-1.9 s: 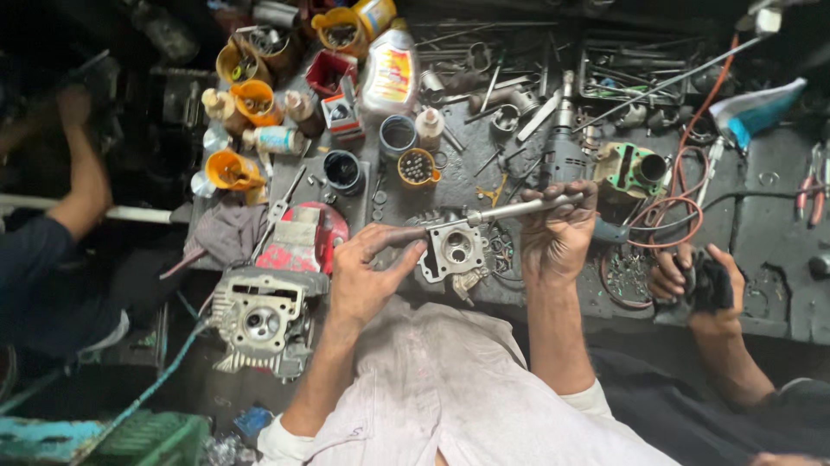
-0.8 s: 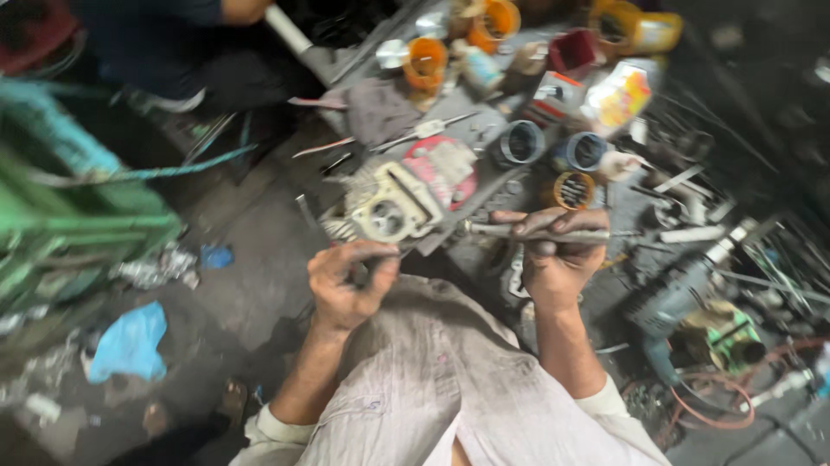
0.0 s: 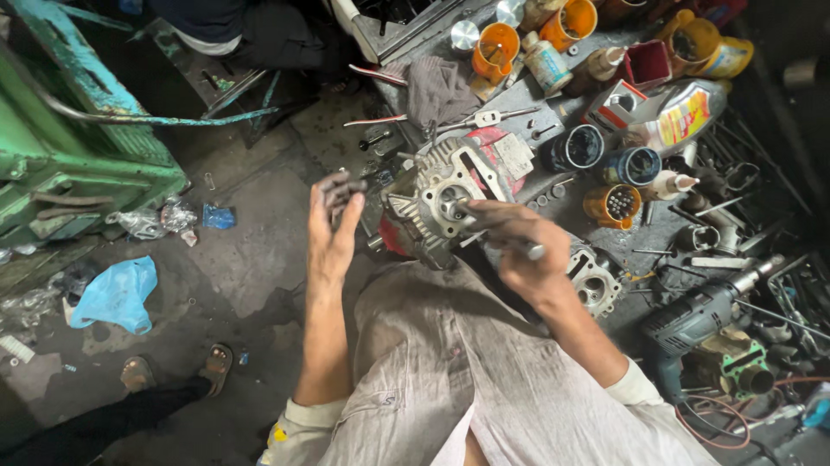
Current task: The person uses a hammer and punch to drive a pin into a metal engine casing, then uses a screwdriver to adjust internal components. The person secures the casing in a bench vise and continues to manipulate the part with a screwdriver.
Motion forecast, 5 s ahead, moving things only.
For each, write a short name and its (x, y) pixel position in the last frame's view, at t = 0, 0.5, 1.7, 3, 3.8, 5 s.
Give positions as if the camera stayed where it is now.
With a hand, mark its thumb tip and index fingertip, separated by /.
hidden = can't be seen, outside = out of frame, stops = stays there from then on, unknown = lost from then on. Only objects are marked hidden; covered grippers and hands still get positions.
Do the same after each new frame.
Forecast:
long steel punch rod: (508, 237) (482, 221) (428, 201) hidden (559, 221) (476, 246)
left hand: (358, 198)/(350, 178) (408, 180)/(417, 162) (363, 162)/(375, 144) (357, 154)/(368, 140) (419, 190)/(394, 119) (486, 245)/(486, 242)
right hand: (506, 228)/(500, 226) (470, 218)/(474, 209) (420, 207)/(415, 192) (491, 244)/(475, 265) (576, 226)/(531, 266) (617, 292)/(609, 285)

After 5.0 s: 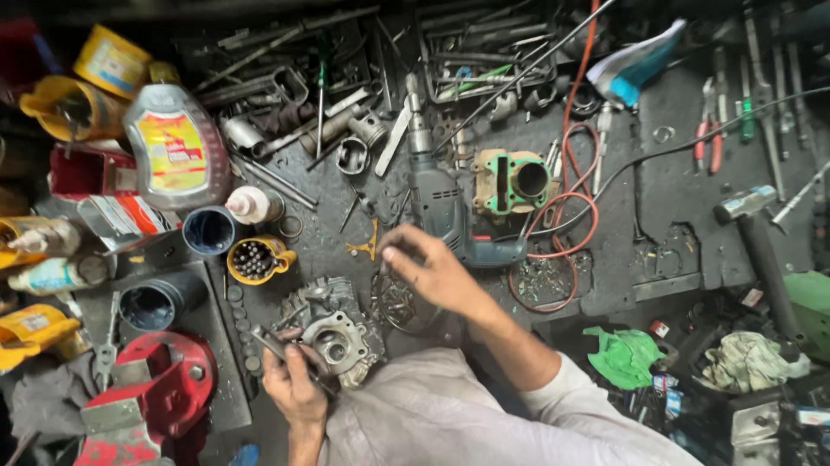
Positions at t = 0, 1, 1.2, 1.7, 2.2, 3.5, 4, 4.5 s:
long steel punch rod: (290, 357) (268, 426) (275, 424) (301, 400) (318, 316) outside outside outside
left hand: (292, 350)/(297, 336) (261, 397)/(247, 379) (263, 393)/(255, 375) (291, 394)/(297, 379) (317, 310)/(326, 294) outside outside outside
right hand: (386, 255)/(381, 252) (405, 197)/(421, 149) (405, 196)/(422, 148) (410, 187)/(422, 140) (432, 142)/(445, 99) (438, 128)/(462, 91) (416, 154)/(429, 119) (404, 160)/(405, 134)

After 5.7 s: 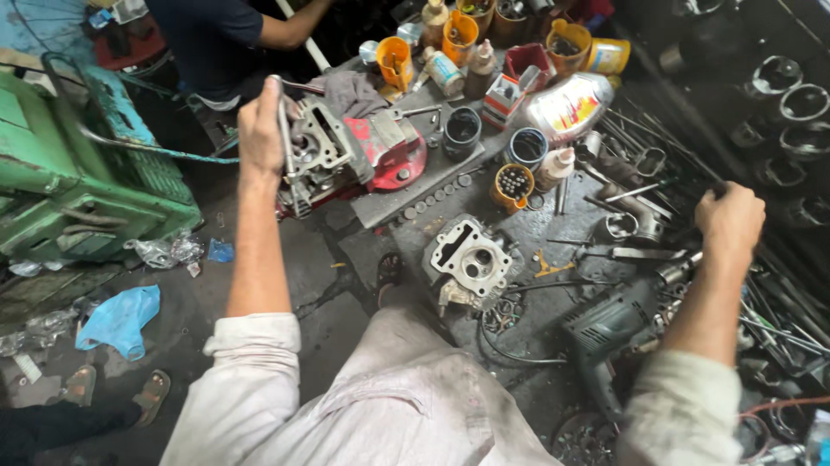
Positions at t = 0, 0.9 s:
long steel punch rod: (284, 129) (255, 143)
left hand: (266, 70)/(295, 112) (244, 95)/(265, 125)
right hand: (708, 192)/(719, 185) (687, 196)/(697, 177)

